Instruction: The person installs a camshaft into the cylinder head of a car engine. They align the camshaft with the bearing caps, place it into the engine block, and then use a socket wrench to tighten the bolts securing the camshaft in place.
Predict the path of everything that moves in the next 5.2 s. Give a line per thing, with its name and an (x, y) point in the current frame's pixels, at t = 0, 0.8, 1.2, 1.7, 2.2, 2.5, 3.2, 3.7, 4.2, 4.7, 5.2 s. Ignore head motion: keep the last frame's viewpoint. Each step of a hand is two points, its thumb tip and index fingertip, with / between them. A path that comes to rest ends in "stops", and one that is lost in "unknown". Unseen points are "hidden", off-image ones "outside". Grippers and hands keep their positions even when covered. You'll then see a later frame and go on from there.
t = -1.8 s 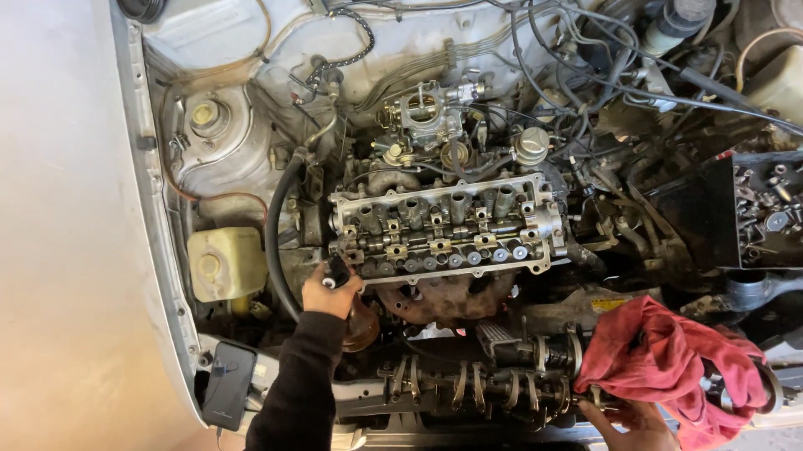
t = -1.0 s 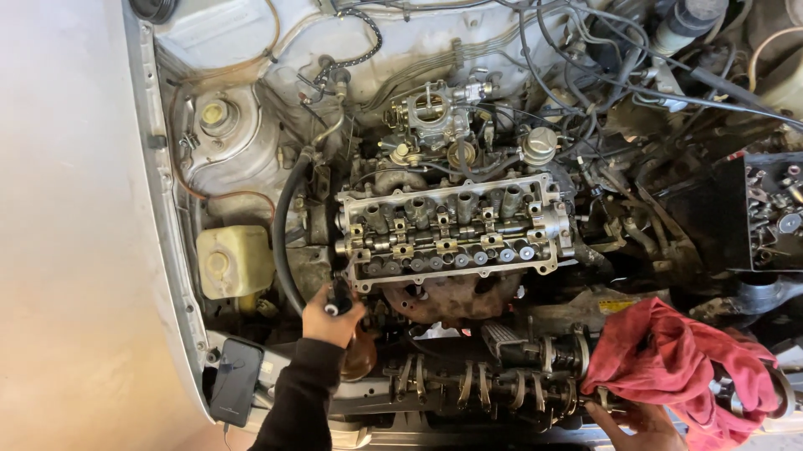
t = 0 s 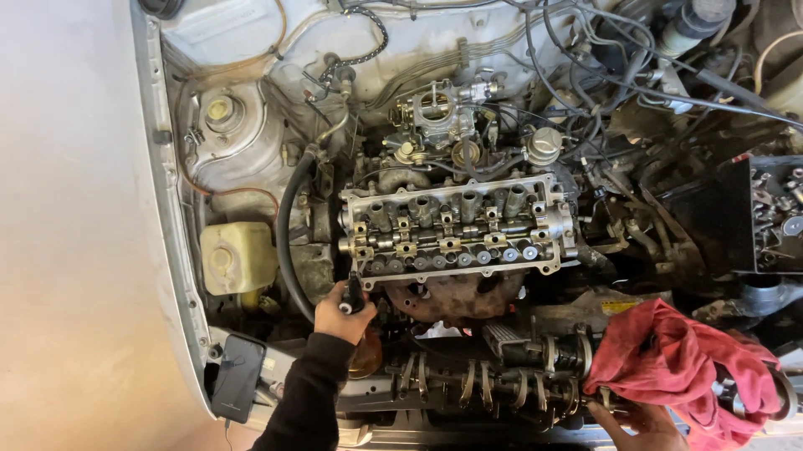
orange pump oil can: (361, 340) (527, 309) outside outside outside stops
metal rocker arm shaft assembly: (499, 387) (543, 387) (558, 400) (577, 418) (598, 437) (591, 441) (524, 408) (487, 390) (486, 392) (467, 409) (438, 366)
red shop rag: (676, 365) (676, 365) (676, 365) (676, 365) (739, 439) (718, 411) (686, 373) stops
left hand: (369, 303)/(360, 294) (705, 359)/(722, 292) outside outside outside (681, 410)/(685, 400) (513, 358)/(509, 329) (384, 379)/(373, 362) (388, 376)/(382, 364) (351, 395)/(347, 378) (311, 357)/(308, 341)
right hand: (595, 410)/(614, 386) (595, 419)/(619, 404) (555, 421)/(581, 396) (549, 396)/(558, 380) (604, 439)/(631, 413) (604, 438)/(632, 415) (601, 429)/(624, 420) (593, 414)/(613, 402) (592, 417)/(614, 403) (593, 435)/(617, 417) (568, 388)/(606, 360)

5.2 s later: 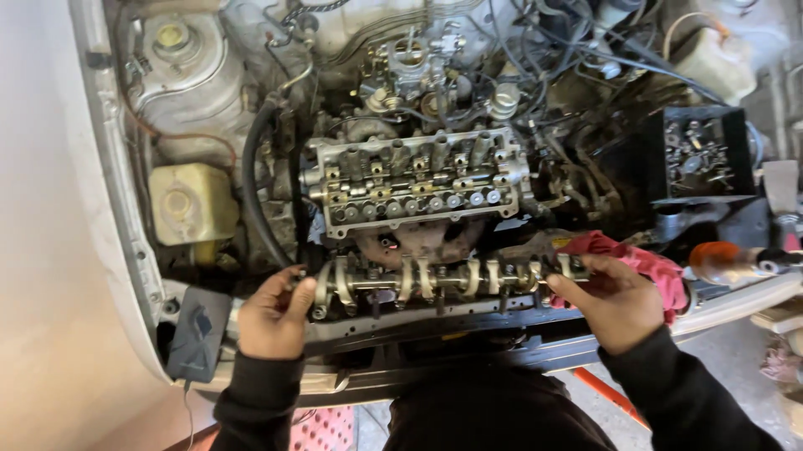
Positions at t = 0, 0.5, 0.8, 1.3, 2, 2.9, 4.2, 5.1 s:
metal rocker arm shaft assembly: (442, 281) (444, 273) (450, 273) (444, 271) (438, 280) (435, 268) (417, 186) (416, 187)
left hand: (310, 285)/(303, 272) (311, 286)/(301, 274) (321, 294)/(311, 281) (313, 290)/(306, 277) (310, 291)/(303, 278) (312, 279)/(304, 266) (322, 197)/(320, 187) (323, 197)/(321, 187)
right hand: (557, 285)/(582, 262) (532, 283)/(585, 240) (529, 269)/(584, 236) (556, 270)/(579, 237) (557, 275)/(565, 255) (549, 263)/(557, 243) (506, 181)/(513, 167) (504, 181)/(511, 169)

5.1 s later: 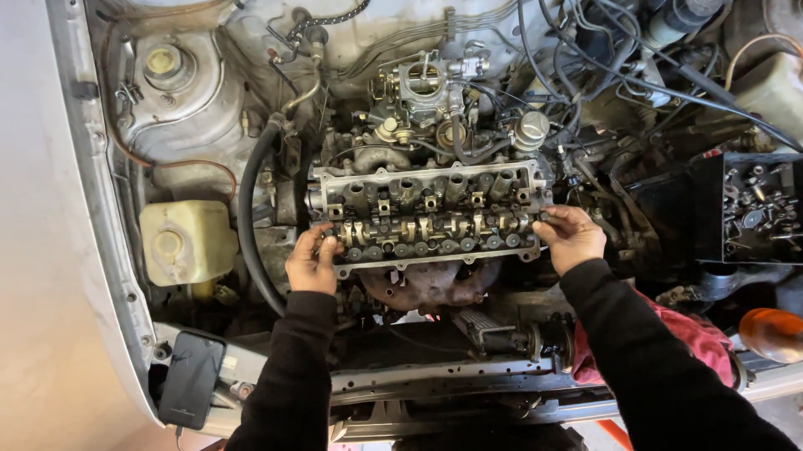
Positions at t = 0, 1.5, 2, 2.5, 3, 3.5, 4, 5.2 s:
left hand: (331, 239)/(330, 227) (354, 237)/(341, 230) (354, 217)/(340, 227) (365, 229)/(345, 224) (364, 220)/(349, 227) (365, 212)/(345, 220) (374, 214)/(354, 218) (427, 226)/(420, 222)

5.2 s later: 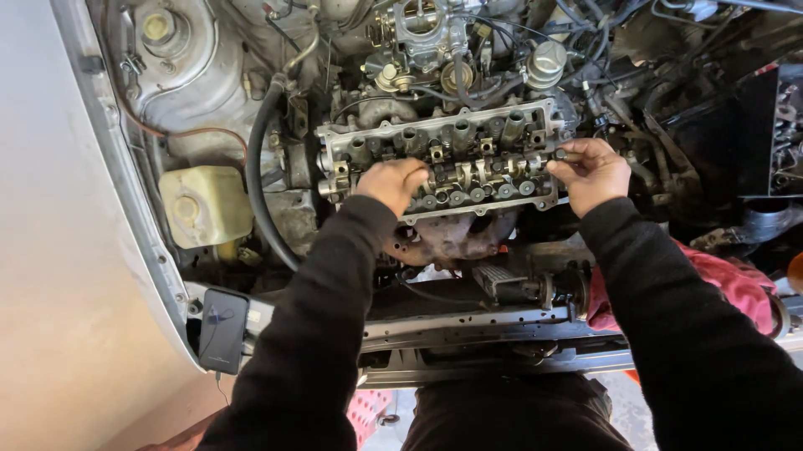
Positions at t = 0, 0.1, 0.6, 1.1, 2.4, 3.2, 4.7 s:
left hand: (427, 170)/(421, 167) (426, 168)/(422, 166) (430, 169)/(425, 164) (436, 190)/(431, 170) (485, 196)/(482, 157) (528, 193)/(530, 147) (533, 181)/(526, 149)

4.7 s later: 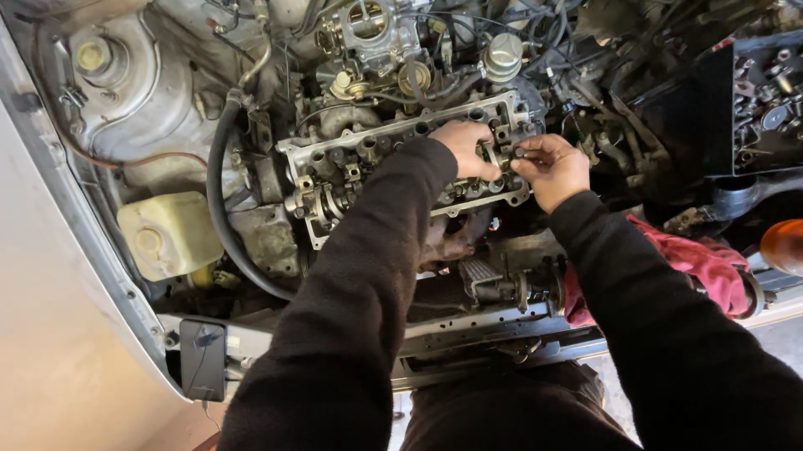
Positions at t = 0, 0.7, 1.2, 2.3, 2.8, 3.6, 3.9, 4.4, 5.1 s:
left hand: (493, 177)/(486, 144) (452, 191)/(456, 148) (448, 183)/(440, 146) (423, 175)/(429, 155) (423, 175)/(425, 161) (431, 190)/(422, 178) (430, 189)/(420, 180) (410, 207)/(413, 170) (408, 204)/(406, 172)
right hand: (514, 165)/(522, 149) (514, 164)/(521, 148) (514, 164)/(519, 146) (485, 164)/(502, 140) (483, 161)/(500, 149) (440, 188)/(437, 154) (437, 187)/(429, 156) stops

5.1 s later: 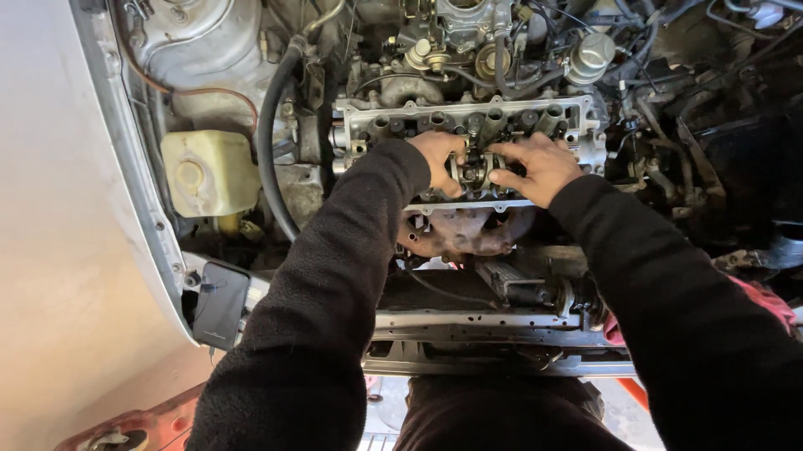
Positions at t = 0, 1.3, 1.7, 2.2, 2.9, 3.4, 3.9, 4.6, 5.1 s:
metal rocker arm shaft assembly: (468, 169) (462, 168) (463, 168) (461, 168) (461, 169) (465, 172) (467, 170) (468, 164) (452, 165)
left hand: (455, 196)/(458, 161) (397, 210)/(396, 164) (382, 190)/(400, 165) (379, 210)/(399, 164) (411, 212)/(398, 166) (436, 184)/(452, 146) (451, 213)/(454, 143) (454, 201)/(450, 144) (357, 162)/(347, 163)
right hand: (493, 179)/(492, 152) (495, 169)/(492, 147) (495, 170)/(493, 146) (493, 171)/(493, 147) (493, 173)/(492, 147) (493, 175)/(491, 149) (492, 176)/(491, 148) (488, 176)/(489, 140) (519, 163)/(535, 133)

